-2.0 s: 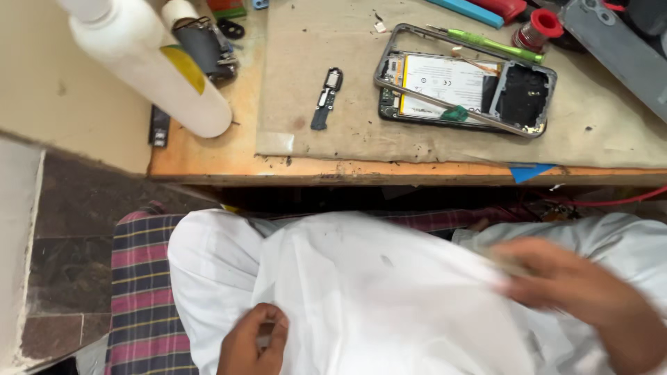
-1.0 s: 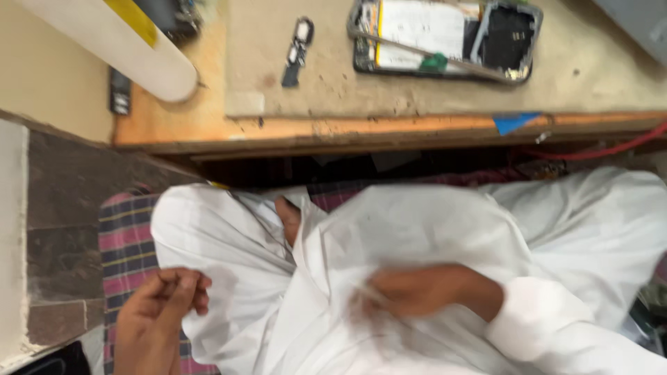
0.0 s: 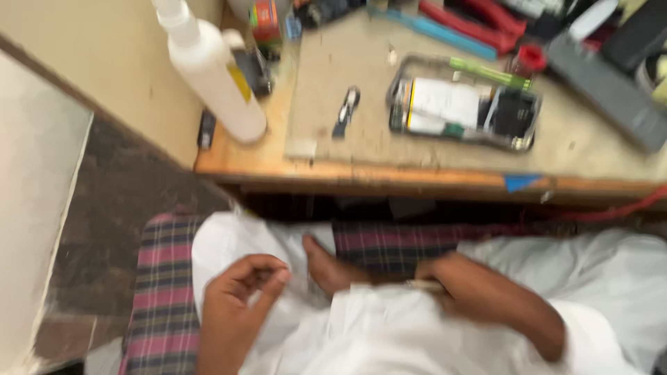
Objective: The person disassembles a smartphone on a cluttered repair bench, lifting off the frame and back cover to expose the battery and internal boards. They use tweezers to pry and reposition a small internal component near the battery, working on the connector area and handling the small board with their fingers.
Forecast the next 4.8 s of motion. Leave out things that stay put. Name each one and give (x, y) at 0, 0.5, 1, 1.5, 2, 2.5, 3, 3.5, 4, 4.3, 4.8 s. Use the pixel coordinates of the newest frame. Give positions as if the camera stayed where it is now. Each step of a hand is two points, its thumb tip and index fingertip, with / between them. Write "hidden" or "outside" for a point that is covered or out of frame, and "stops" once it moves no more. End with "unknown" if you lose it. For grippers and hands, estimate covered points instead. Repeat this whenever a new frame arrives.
metal tweezers: (419, 285) (554, 193) (454, 132) (461, 144) (448, 148) (464, 162) (457, 165) (455, 174) (447, 168) (449, 163) (457, 160)
left hand: (285, 273)/(284, 266) (401, 113)/(399, 102) (393, 117)/(389, 98) (400, 115)/(395, 98) (390, 109)/(386, 93) (403, 120)/(397, 106) (404, 140)/(403, 116) (409, 126)/(403, 112) (408, 124)/(402, 111) (414, 122)/(408, 108) (418, 126)/(414, 109)
right hand: (433, 302)/(419, 290) (592, 161)/(519, 190) (442, 144)/(447, 109) (455, 143)/(464, 129) (442, 152)/(447, 132) (458, 168)/(472, 145) (448, 170)/(460, 149) (445, 180)/(457, 159) (433, 176)/(453, 156) (437, 171)/(458, 151) (447, 163)/(467, 146)

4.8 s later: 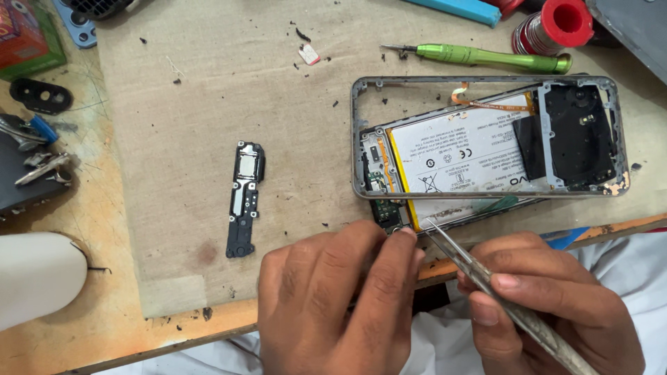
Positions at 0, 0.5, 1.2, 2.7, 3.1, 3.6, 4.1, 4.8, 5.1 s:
metal tweezers: (502, 298) (506, 295) (502, 296) (507, 294) (506, 293) (505, 295) (501, 291) (518, 285) (517, 287)
left hand: (419, 249)/(408, 232) (402, 263)/(406, 231) (402, 268)/(403, 231) (415, 246)/(413, 226) (426, 242)/(409, 228) (406, 251)/(404, 229) (414, 244)/(409, 222) (426, 239)/(410, 223) (409, 247)/(403, 223)
right hand: (477, 291)/(519, 272) (481, 287)/(521, 270) (481, 291)/(518, 271) (487, 295)/(524, 270) (485, 294)/(524, 270) (483, 294)/(517, 271) (477, 287)/(509, 266) (499, 277)/(522, 255) (496, 274)/(523, 255)

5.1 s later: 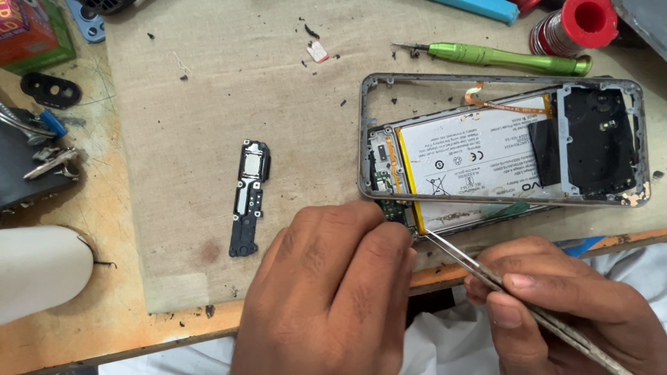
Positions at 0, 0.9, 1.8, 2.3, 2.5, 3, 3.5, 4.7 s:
metal tweezers: (521, 302) (519, 302) (530, 298) (510, 296) (507, 294) (513, 300) (516, 301) (532, 297)
left hand: (410, 259)/(403, 234) (396, 275)/(403, 237) (382, 285)/(388, 242) (376, 280)/(378, 233) (379, 274)/(380, 234) (376, 271)/(376, 233) (378, 271)/(378, 230) (385, 270)/(382, 232)
right hand: (500, 287)/(529, 269) (503, 291)/(531, 270) (513, 298)/(545, 276) (483, 285)/(515, 269) (486, 288)/(517, 272) (500, 297)/(508, 278) (499, 292)/(509, 275) (509, 285)/(526, 259)

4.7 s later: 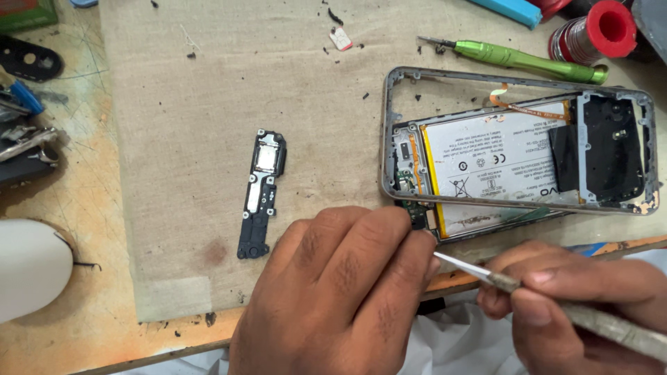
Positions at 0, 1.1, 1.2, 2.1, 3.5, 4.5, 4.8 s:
metal tweezers: (558, 305) (573, 298) (573, 297) (563, 300) outside outside outside
gray phone frame: (520, 141) (520, 141) (520, 141) (520, 141) (520, 141) (599, 104) (563, 104)
left hand: (420, 278)/(419, 238) (423, 268)/(425, 241) (430, 279)/(433, 242) (426, 286)/(433, 243) (437, 258)/(433, 253) (381, 269)/(360, 271) (397, 252)/(398, 239)
right hand: (532, 292)/(551, 267) (572, 299)/(579, 276) (572, 296)/(579, 275) (554, 294)/(569, 269) (610, 286)/(643, 265) (625, 215)/outside (600, 201)/outside

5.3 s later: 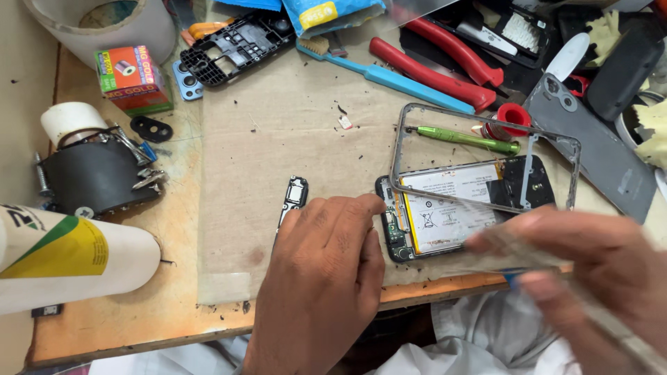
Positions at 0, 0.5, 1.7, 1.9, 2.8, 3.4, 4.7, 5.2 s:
metal tweezers: (568, 297) (506, 290) (479, 233) (471, 228) (479, 262) (478, 314) (443, 237) (443, 239)
left hand: (369, 238)/(375, 205) (372, 239)/(375, 205) (373, 231)/(377, 197) (374, 231)/(377, 197) (373, 257)/(390, 225) (371, 263)/(388, 228) (365, 247)/(369, 208) (363, 237)/(358, 179)
right hand: (516, 270)/(524, 231) (473, 286)/(473, 256) (506, 251)/(487, 216) (497, 242)/(480, 214) (514, 276)/(494, 245) (473, 325)/(474, 279) (410, 251)/(426, 203) (421, 245)/(426, 213)

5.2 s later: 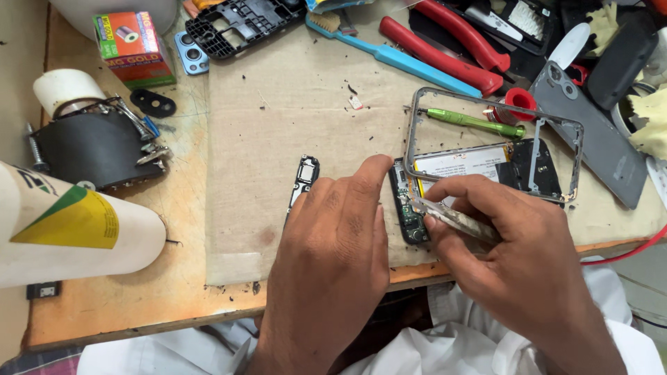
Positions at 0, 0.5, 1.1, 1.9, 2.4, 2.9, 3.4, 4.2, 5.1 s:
metal tweezers: (454, 219) (446, 210) (479, 202) (478, 209) (470, 211) (482, 216) (508, 240) (487, 294) (488, 293)
small green circuit board: (411, 219) (411, 219) (411, 219) (411, 219) (411, 219) (427, 228) (427, 245) (414, 235) (414, 235)
left hand: (381, 214)/(381, 155) (378, 212)/(378, 149) (415, 257)/(404, 129) (419, 257)/(411, 133) (435, 255)/(442, 134) (447, 223)/(454, 155) (428, 230)/(430, 188) (379, 219)/(377, 172) (471, 268)/(468, 255)
right hand: (432, 225)/(438, 193) (436, 227)/(412, 184) (474, 222)/(456, 188) (472, 227)/(454, 200) (469, 227)/(458, 205) (481, 232)/(470, 207) (499, 255)/(500, 227) (445, 259)/(455, 237) (442, 266)/(452, 239)

